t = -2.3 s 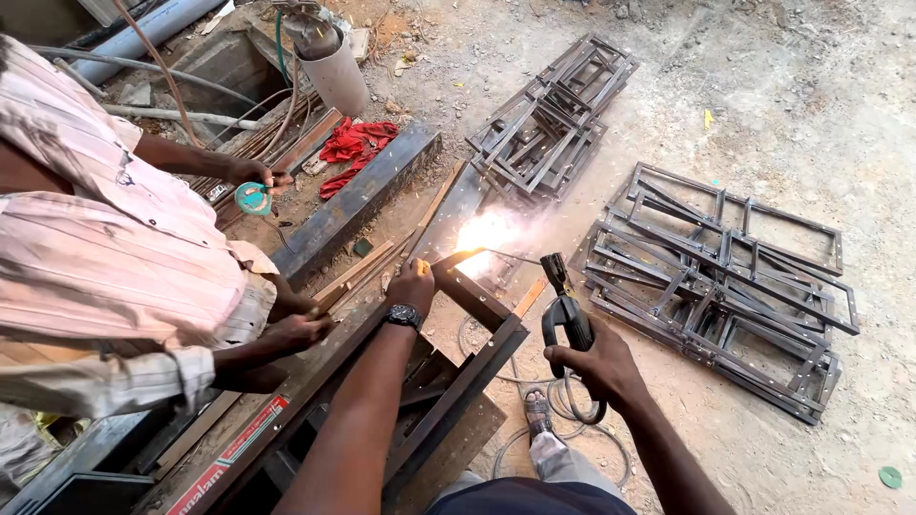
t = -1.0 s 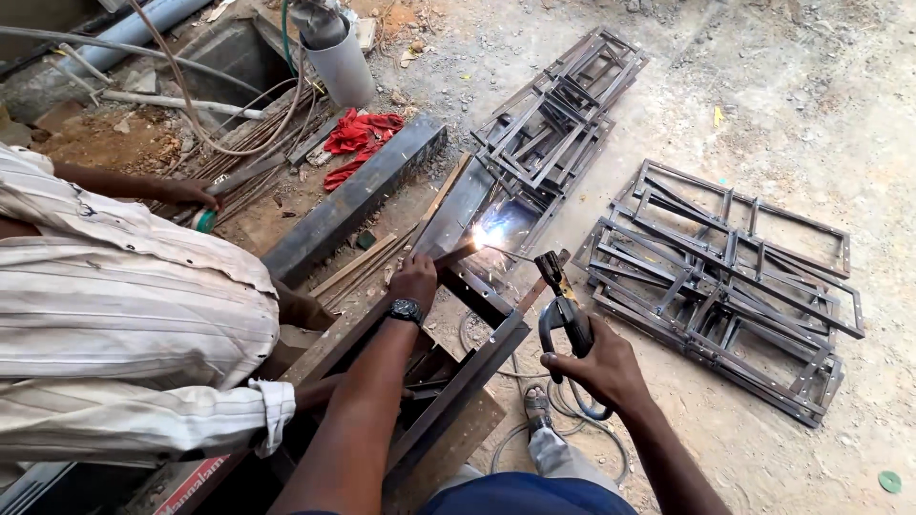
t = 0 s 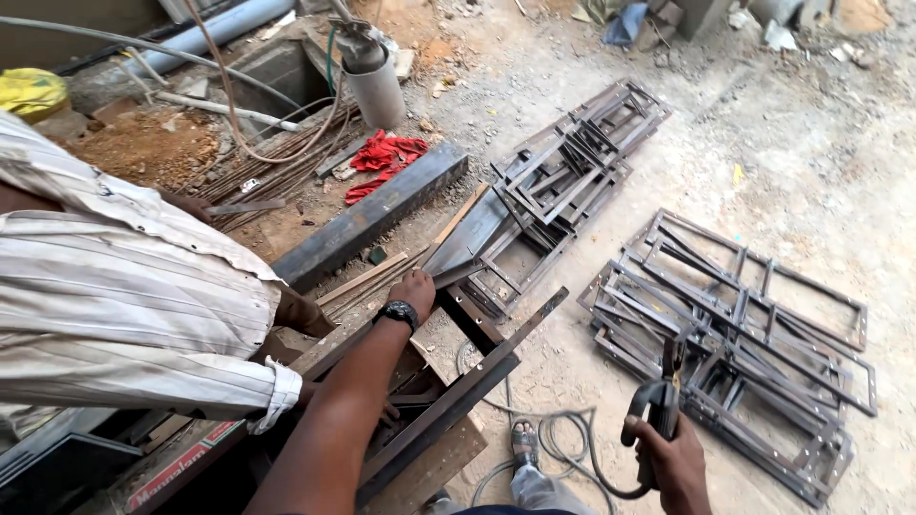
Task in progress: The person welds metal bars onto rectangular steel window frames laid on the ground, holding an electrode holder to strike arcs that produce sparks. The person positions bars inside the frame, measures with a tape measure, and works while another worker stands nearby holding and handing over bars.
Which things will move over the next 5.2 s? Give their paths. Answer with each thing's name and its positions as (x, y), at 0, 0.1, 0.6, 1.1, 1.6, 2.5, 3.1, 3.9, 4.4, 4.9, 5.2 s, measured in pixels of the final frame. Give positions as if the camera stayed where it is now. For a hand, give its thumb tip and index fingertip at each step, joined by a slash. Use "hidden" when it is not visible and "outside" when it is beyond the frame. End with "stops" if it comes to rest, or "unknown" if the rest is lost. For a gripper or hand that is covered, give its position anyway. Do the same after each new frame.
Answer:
black welding electrode holder: (663, 408) (659, 403) (570, 329) (499, 289) (491, 300) stops
short steel angle bar: (449, 276) (445, 282) (446, 315) (364, 471) outside (239, 464) (239, 467) (252, 469) (245, 467) stops
green and silver tape measure: (252, 226) (252, 226) (252, 226) (252, 226) (252, 226) (252, 226) (252, 226) (252, 226) (252, 226) (252, 226) (309, 256)
left hand: (421, 294)/(423, 278) (427, 305)/(423, 303) (447, 328)/(454, 330) (377, 499)/(388, 512) outside (259, 480)/(254, 491) (254, 484)/(245, 486) (265, 490)/(255, 491) (258, 487)/(248, 489) (261, 481)/(253, 482) (263, 484)/(257, 487)
right hand: (630, 421)/(646, 420) (628, 418)/(644, 416) (552, 354)/(567, 345) (500, 308)/(507, 283) (524, 317)/(536, 300) (321, 354)/(344, 318) (301, 249)/(300, 265) (314, 235)/(320, 252) (319, 253)/(331, 268) (299, 264)/(318, 260) (278, 262)/(312, 251)

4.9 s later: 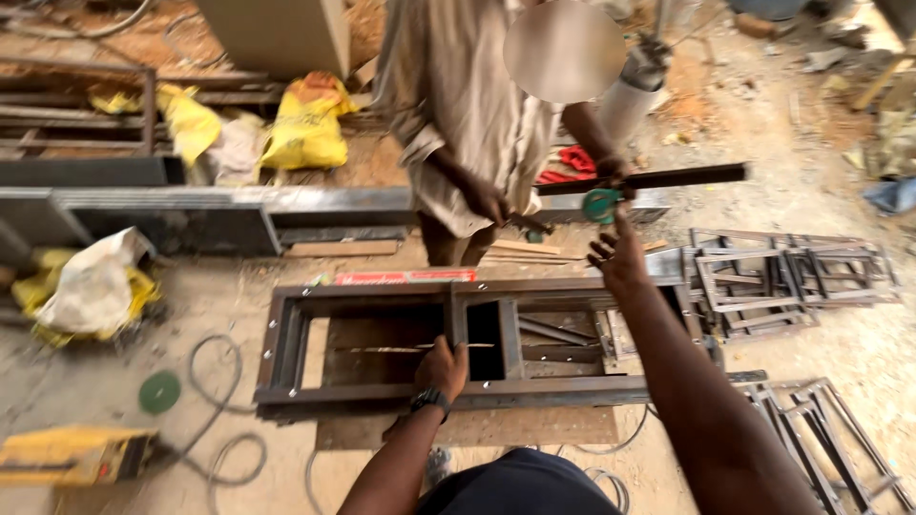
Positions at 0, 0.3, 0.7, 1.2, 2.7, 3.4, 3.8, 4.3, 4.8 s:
green and silver tape measure: (601, 205) (610, 213) (582, 292) (593, 402) hidden hidden (533, 266) (538, 265) (547, 277)
right hand: (620, 213)/(612, 219) (611, 201)/(622, 210) (619, 292)/(613, 310) (608, 408)/(595, 410) (603, 366)/(603, 349) (522, 303)/(521, 292) (515, 301)/(515, 294) (519, 297)/(517, 294) (522, 306)/(520, 302)

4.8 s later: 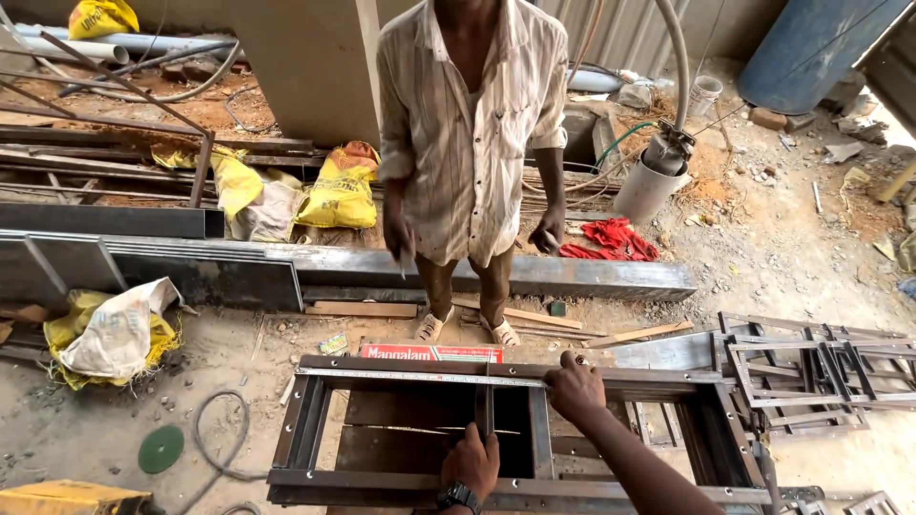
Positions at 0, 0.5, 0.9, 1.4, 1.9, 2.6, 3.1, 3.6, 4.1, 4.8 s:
black welding electrode holder: (766, 461) (766, 461) (766, 461) (766, 461) (766, 461) (766, 461) (766, 461) (766, 461) (766, 461) (802, 468)
short steel angle bar: (484, 409) (485, 408) (483, 410) (484, 409) (481, 406) (472, 406) (472, 403) (471, 407) (453, 410) (465, 405)
green and silver tape measure: (577, 365) (578, 364) (577, 365) (562, 401) (582, 451) (558, 447) stops
left hand: (493, 434)/(471, 426) (495, 437)/(471, 428) (493, 436)/(470, 428) (494, 435)/(471, 428) (491, 432)/(469, 426) (482, 425)/(461, 414) (479, 430)/(455, 423) (478, 436)/(456, 428) (462, 437)/(437, 428) (473, 432)/(451, 424)
right hand: (546, 388)/(544, 384) (547, 388)/(546, 385) (546, 389)/(544, 384) (543, 414)/(542, 401) (576, 451)/(575, 440) unknown

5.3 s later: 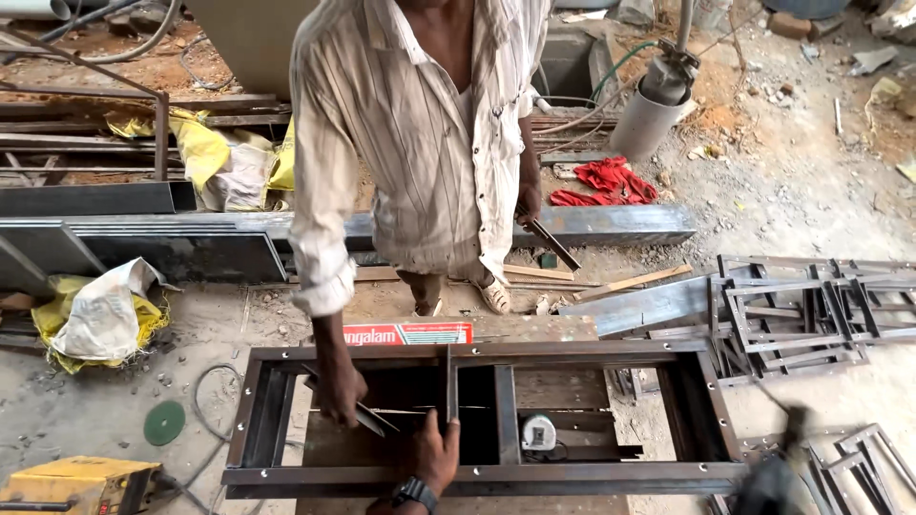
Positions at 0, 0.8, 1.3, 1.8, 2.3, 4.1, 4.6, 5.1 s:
black welding electrode holder: (737, 445) (588, 415) (622, 440) (648, 461) (670, 477) hidden hidden (662, 490)

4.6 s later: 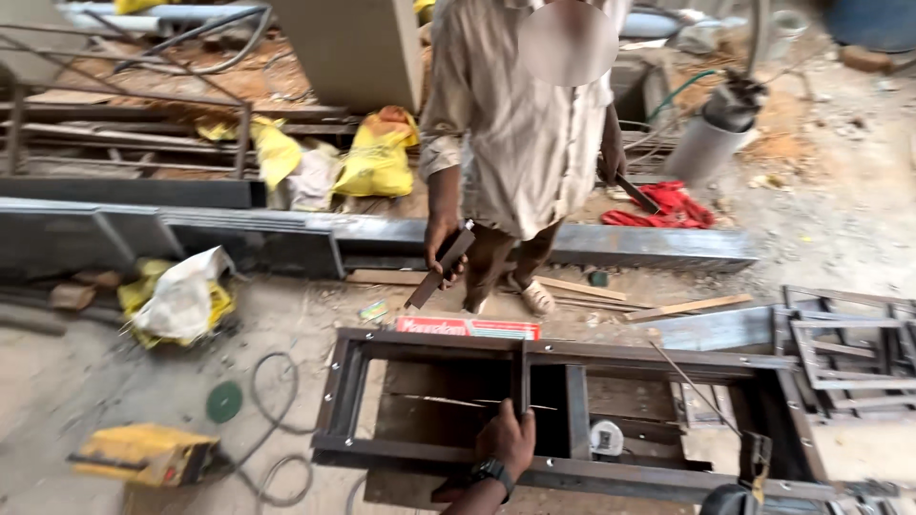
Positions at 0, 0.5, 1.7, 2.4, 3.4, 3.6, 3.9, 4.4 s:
black welding electrode holder: hidden (745, 508) (624, 463) outside outside outside outside (681, 493)

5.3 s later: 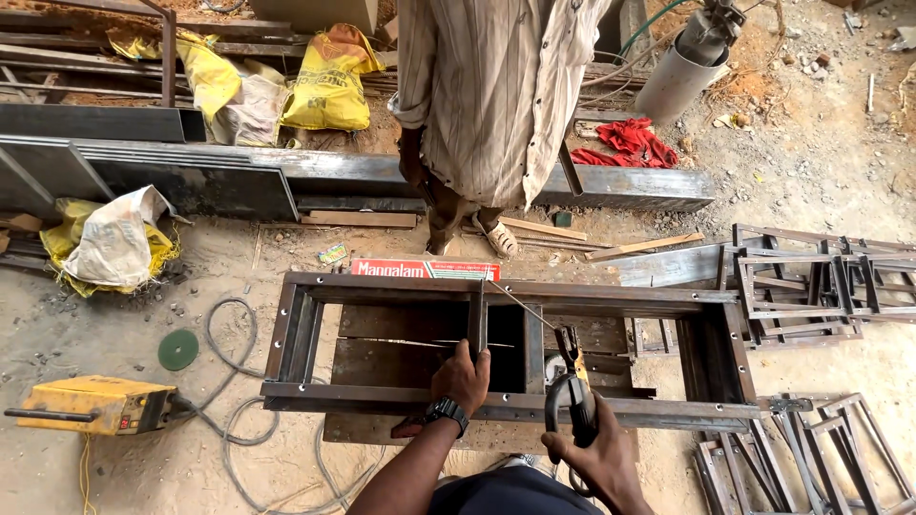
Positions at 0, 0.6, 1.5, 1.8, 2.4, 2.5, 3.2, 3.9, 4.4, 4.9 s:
right hand: (546, 437)/(594, 400) (542, 433)/(586, 397) (586, 416)/(586, 400) (558, 430)/(582, 390) (554, 428)/(585, 394) (555, 429)/(585, 394) (554, 432)/(581, 394) (552, 429)/(579, 390) (550, 427)/(578, 388) (565, 427)/(593, 394)

